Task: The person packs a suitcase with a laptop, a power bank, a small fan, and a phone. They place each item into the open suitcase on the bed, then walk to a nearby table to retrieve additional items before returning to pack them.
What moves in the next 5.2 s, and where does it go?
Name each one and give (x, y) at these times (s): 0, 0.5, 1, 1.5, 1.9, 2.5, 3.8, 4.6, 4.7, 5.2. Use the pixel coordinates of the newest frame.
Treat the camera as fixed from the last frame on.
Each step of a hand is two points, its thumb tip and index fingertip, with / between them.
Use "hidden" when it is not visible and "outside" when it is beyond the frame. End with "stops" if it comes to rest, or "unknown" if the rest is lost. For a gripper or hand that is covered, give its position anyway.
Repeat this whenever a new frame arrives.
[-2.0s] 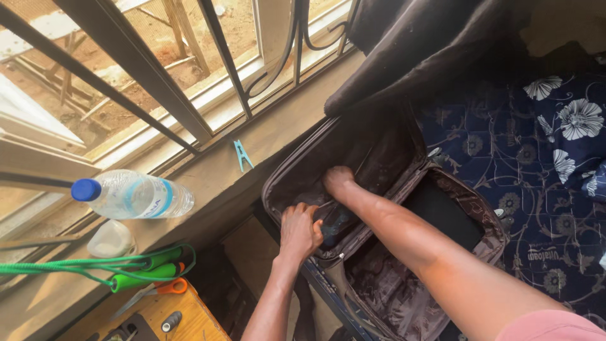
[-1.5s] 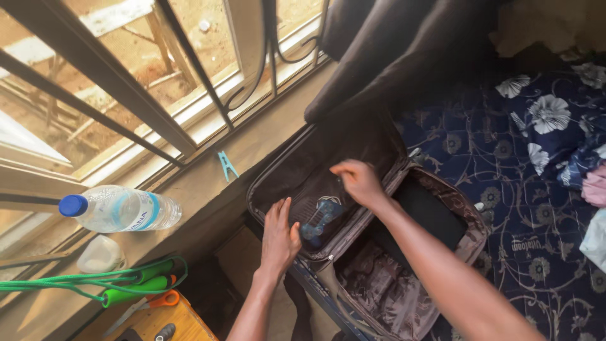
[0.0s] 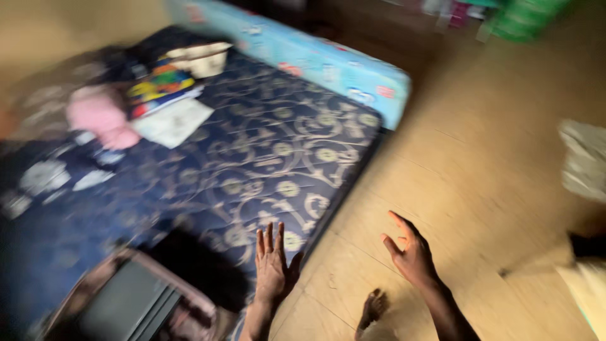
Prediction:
left hand: (301, 255)/(280, 222) (465, 207)/(460, 171) (504, 144)/(501, 113) (526, 79)/(527, 52) (514, 41)/(508, 18) outside outside outside outside outside
right hand: (384, 236)/(392, 211) (551, 223)/(570, 202) outside outside (586, 31)/(594, 18) outside outside outside outside outside

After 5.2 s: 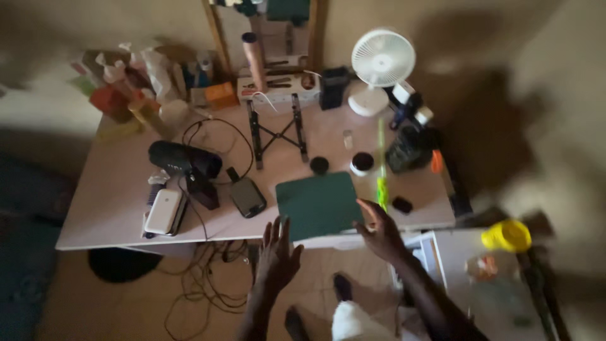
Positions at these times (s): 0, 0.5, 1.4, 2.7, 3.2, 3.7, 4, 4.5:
black folding laptop stand: (277, 134) (277, 134) (273, 141) (304, 203) (319, 188) (304, 177) (288, 183) (244, 207)
left hand: (300, 249)/(285, 221) (292, 224)/(277, 202) (265, 166)/(255, 168) (308, 237)/(312, 232) (306, 220)/(308, 210) (288, 183)/(294, 176) (279, 186)/(280, 180) (247, 213)/(253, 208)
right hand: (353, 225)/(359, 200) (307, 161)/(310, 146) (300, 146)/(301, 149) (315, 230)/(318, 217) (326, 214)/(333, 197) (320, 199)/(318, 173) (306, 207)/(300, 180) (269, 229)/(262, 202)

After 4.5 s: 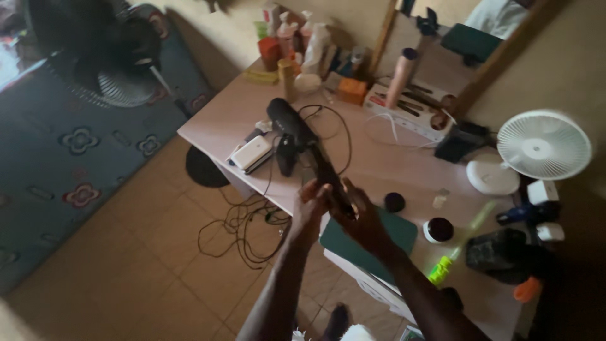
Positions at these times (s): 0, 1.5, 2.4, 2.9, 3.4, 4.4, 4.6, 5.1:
black folding laptop stand: (328, 177) outside outside outside outside outside outside outside
left hand: (326, 185)/(333, 185) outside outside outside outside outside outside outside
right hand: (334, 208)/(343, 185) outside outside outside outside outside outside outside

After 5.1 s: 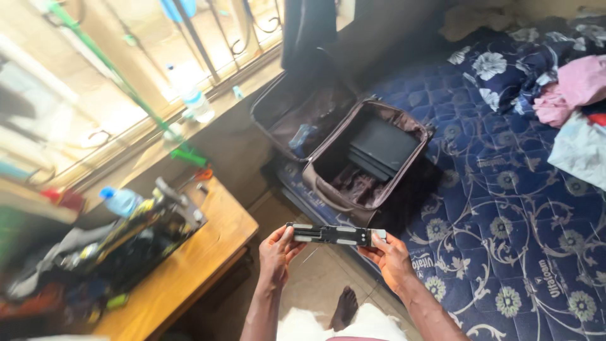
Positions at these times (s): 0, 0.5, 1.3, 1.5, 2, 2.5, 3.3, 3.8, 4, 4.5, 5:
black folding laptop stand: (335, 235) (342, 196) (343, 181) (349, 173) (350, 177) (349, 190) (349, 191) (349, 191) (349, 191) (349, 191) hidden
left hand: (289, 228)/(296, 223) (314, 170)/(317, 171) (323, 167)/(326, 170) (340, 188)/(341, 179) (345, 192)/(340, 191) (338, 200)/(336, 190) (333, 180)/(332, 173) (328, 198)/(328, 175) (329, 193)/(335, 169) (366, 238)/(387, 216) outside
right hand: (376, 233)/(367, 231) (359, 186)/(370, 170) (355, 170)/(358, 160) (354, 162)/(360, 152) (353, 167)/(357, 158) (351, 181)/(351, 173) (347, 170)/(350, 169) (365, 174)/(368, 173) (373, 188)/(380, 186) (404, 306)/(421, 314) outside

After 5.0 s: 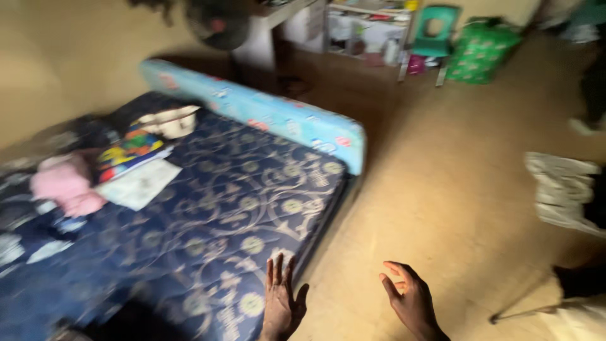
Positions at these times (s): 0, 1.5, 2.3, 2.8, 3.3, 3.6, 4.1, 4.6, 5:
left hand: (305, 287)/(291, 258) (425, 97)/(414, 83) (388, 49)/(379, 40) (357, 39)/(346, 34) (331, 26)/(321, 22) (315, 14)/(306, 9) (294, 9)/(285, 4) (275, 4)/outside (264, 1)/outside
right hand: (381, 277)/(386, 263) (473, 85)/(475, 81) (422, 40)/(422, 36) (383, 18)/(382, 16) (352, 5)/(350, 3) (335, 4)/(333, 1) outside outside outside

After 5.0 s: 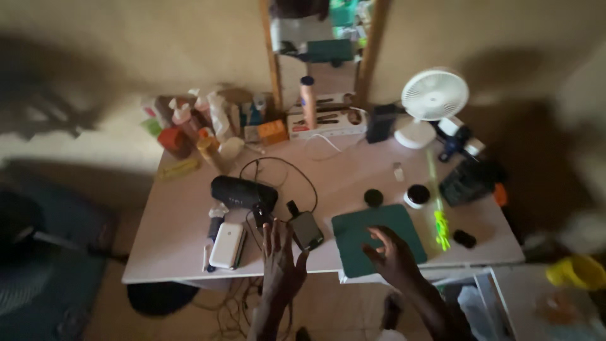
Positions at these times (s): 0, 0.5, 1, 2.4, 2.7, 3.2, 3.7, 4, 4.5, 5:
small white desk fan: (432, 101) (432, 101) (432, 101) (421, 119) (365, 184) (344, 248) (343, 254) (351, 256) (387, 260) (382, 245)
left hand: (305, 253)/(289, 224) (318, 259)/(289, 236) (339, 277)/(307, 258) (360, 276)/(327, 259) (350, 294)/(314, 282) (362, 331)/(319, 331) (363, 268)/(317, 270) (388, 278)/(346, 265) (364, 295)/(338, 293) (356, 282)/(347, 280)
right hand: (363, 245)/(368, 228) (364, 217)/(361, 199) (390, 226)/(383, 206) (442, 116)/(450, 90) (393, 186)/(383, 158) (375, 253)/(344, 230) (367, 239)/(335, 220) (390, 249)/(359, 226) (419, 250)/(406, 235) (425, 238)/(404, 212)

